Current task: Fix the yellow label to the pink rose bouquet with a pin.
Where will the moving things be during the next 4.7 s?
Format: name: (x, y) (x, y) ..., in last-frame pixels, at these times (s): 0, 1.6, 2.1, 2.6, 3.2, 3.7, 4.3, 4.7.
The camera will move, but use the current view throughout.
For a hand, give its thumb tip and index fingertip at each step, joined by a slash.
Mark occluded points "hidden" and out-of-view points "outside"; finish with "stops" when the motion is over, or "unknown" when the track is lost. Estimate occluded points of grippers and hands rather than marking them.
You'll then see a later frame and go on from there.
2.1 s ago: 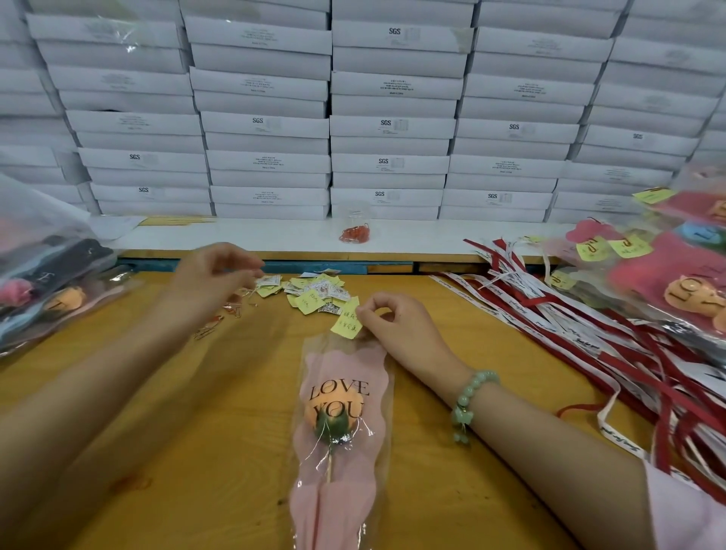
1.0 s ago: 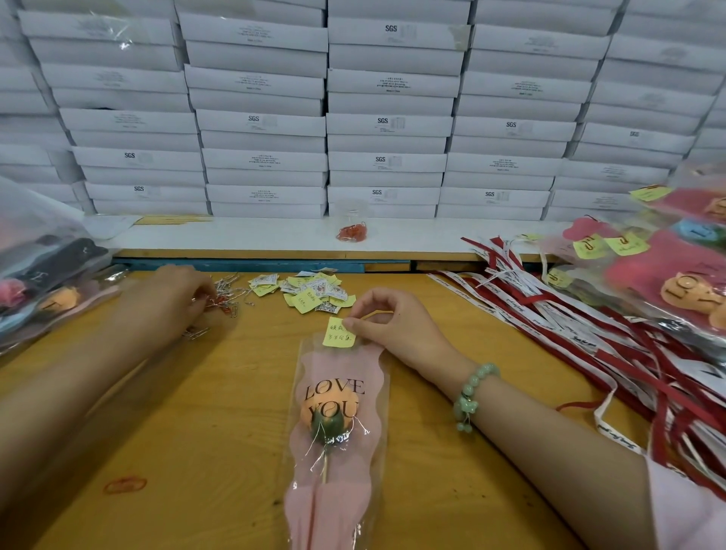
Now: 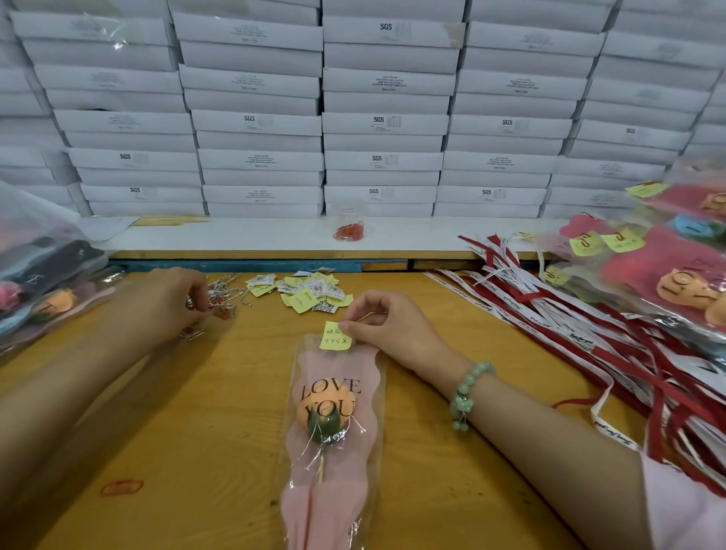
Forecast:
red paper clip: hidden hidden hidden (219, 292) (327, 320) stops

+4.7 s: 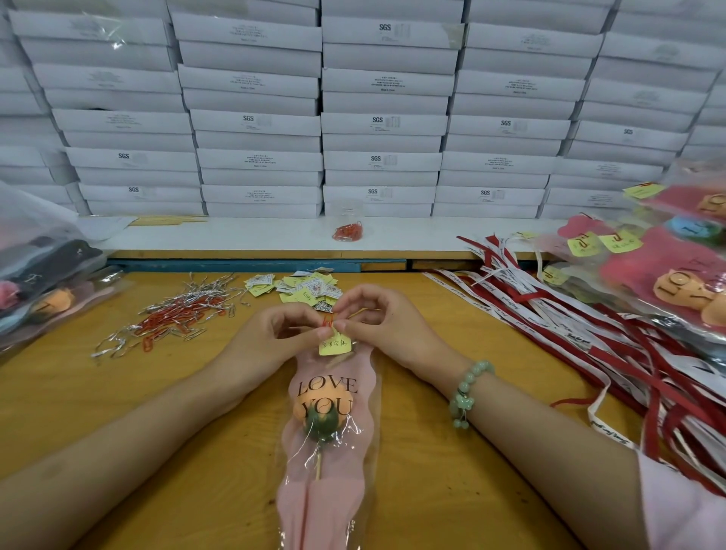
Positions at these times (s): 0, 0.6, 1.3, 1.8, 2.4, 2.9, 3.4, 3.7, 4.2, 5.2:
pink-wrapped rose bouquet: (324, 445) (323, 446) (318, 446) (315, 446) (317, 448) (318, 449) (314, 450) (314, 449) (310, 448) (366, 410)
yellow paper label: (335, 341) (331, 343) (328, 342) (326, 339) (329, 344) (329, 345) (325, 343) (324, 342) (321, 342) (378, 284)
red paper clip: (328, 321) (328, 321) (330, 320) (342, 309) (343, 297) (332, 307) (329, 320) (328, 324) (327, 330) (384, 278)
left hand: (332, 331)/(335, 332) (333, 329)/(336, 334) (329, 329)/(331, 331) (324, 331)/(325, 329) (327, 331)/(333, 323) (329, 331)/(332, 326) (325, 330)/(324, 325) (323, 328)/(322, 324) (320, 329)/(319, 326) (347, 339)/(340, 298)
right hand: (335, 324)/(334, 310) (335, 319)/(332, 309) (331, 319)/(335, 307) (346, 309)/(339, 307) (346, 298)/(342, 292) (335, 306)/(333, 302) (326, 313)/(330, 307) (324, 313)/(327, 310) (328, 305)/(326, 320) (389, 276)/(389, 266)

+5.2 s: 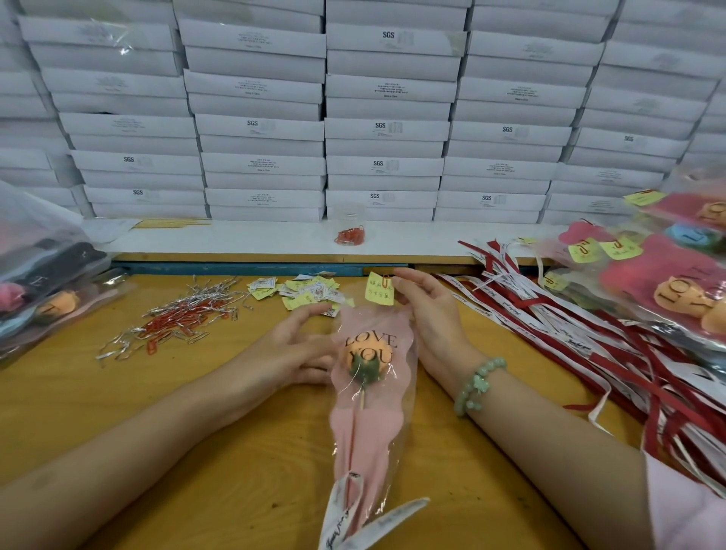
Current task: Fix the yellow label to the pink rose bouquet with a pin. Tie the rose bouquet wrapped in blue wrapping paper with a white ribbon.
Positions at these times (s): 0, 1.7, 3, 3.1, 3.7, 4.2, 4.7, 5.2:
pink-wrapped rose bouquet: (368, 414) hidden (687, 223) stops
yellow paper label: (380, 289) hidden (631, 192) stops
red paper clip: (386, 282) hidden (632, 189) stops

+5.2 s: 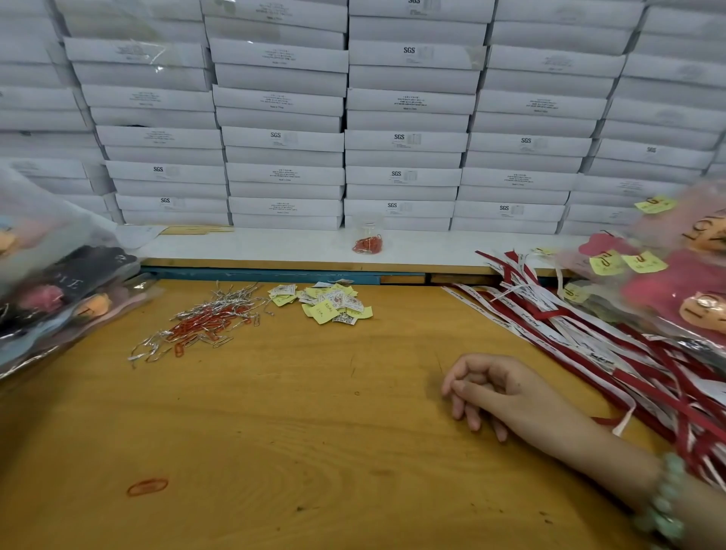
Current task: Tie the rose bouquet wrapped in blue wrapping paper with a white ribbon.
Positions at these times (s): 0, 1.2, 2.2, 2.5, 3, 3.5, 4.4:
blue-wrapped rose bouquet: hidden hidden hidden hidden hidden (355, 357) (402, 385)

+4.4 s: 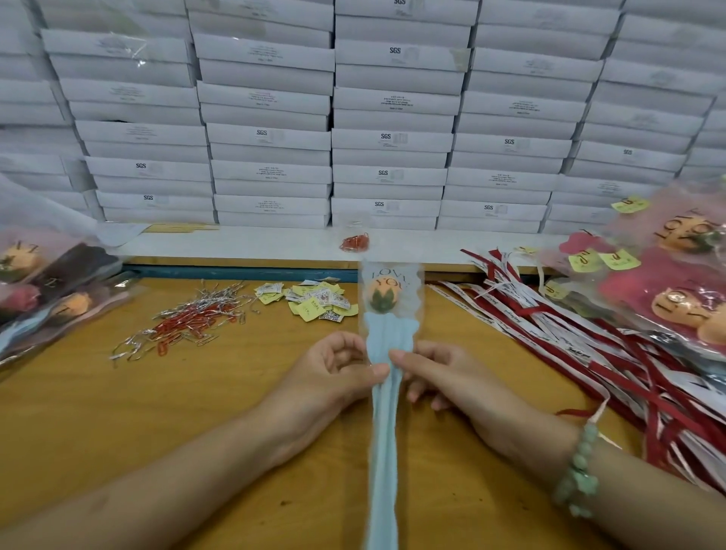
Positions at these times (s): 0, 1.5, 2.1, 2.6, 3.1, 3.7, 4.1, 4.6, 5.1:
blue-wrapped rose bouquet: (387, 380) (394, 382) (392, 386) (398, 385) stops
silver twist tie: hidden hidden hidden hidden hidden hidden hidden (225, 280) (409, 355)
left hand: (389, 376)/(377, 351) (388, 385)/(394, 354) (389, 397)/(399, 362) (396, 395)/(384, 369) (403, 388)/(391, 374) (230, 313)/(214, 312) (214, 305)/(208, 315) (220, 270)/(221, 275) (403, 345)/(411, 342)
right hand: (385, 349)/(382, 363) (402, 372)/(399, 369) (395, 390)/(384, 367) (399, 388)/(384, 366) (403, 385)/(385, 356) stops

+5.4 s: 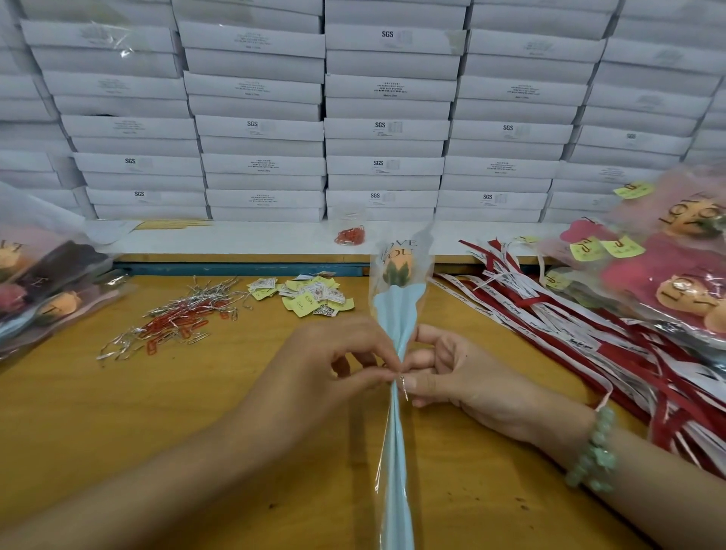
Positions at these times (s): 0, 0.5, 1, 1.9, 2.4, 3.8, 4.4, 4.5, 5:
silver twist tie: (404, 386) (403, 385) (397, 373) (385, 382) (385, 383) stops
left hand: (396, 378)/(403, 376) (385, 376)/(393, 379) (394, 374)/(402, 364) (376, 387)/(398, 370) (372, 391)/(380, 387) (375, 384)/(374, 383) (369, 391)/(374, 389) (367, 392)/(374, 388) (375, 388)/(382, 378)
right hand: (398, 386)/(379, 350) (398, 382)/(380, 351) (399, 380)/(382, 347) (392, 388)/(383, 359) (387, 387)/(385, 372) (392, 396)/(395, 383) (390, 395)/(393, 400) (389, 390)/(390, 399) (387, 387)/(398, 401)

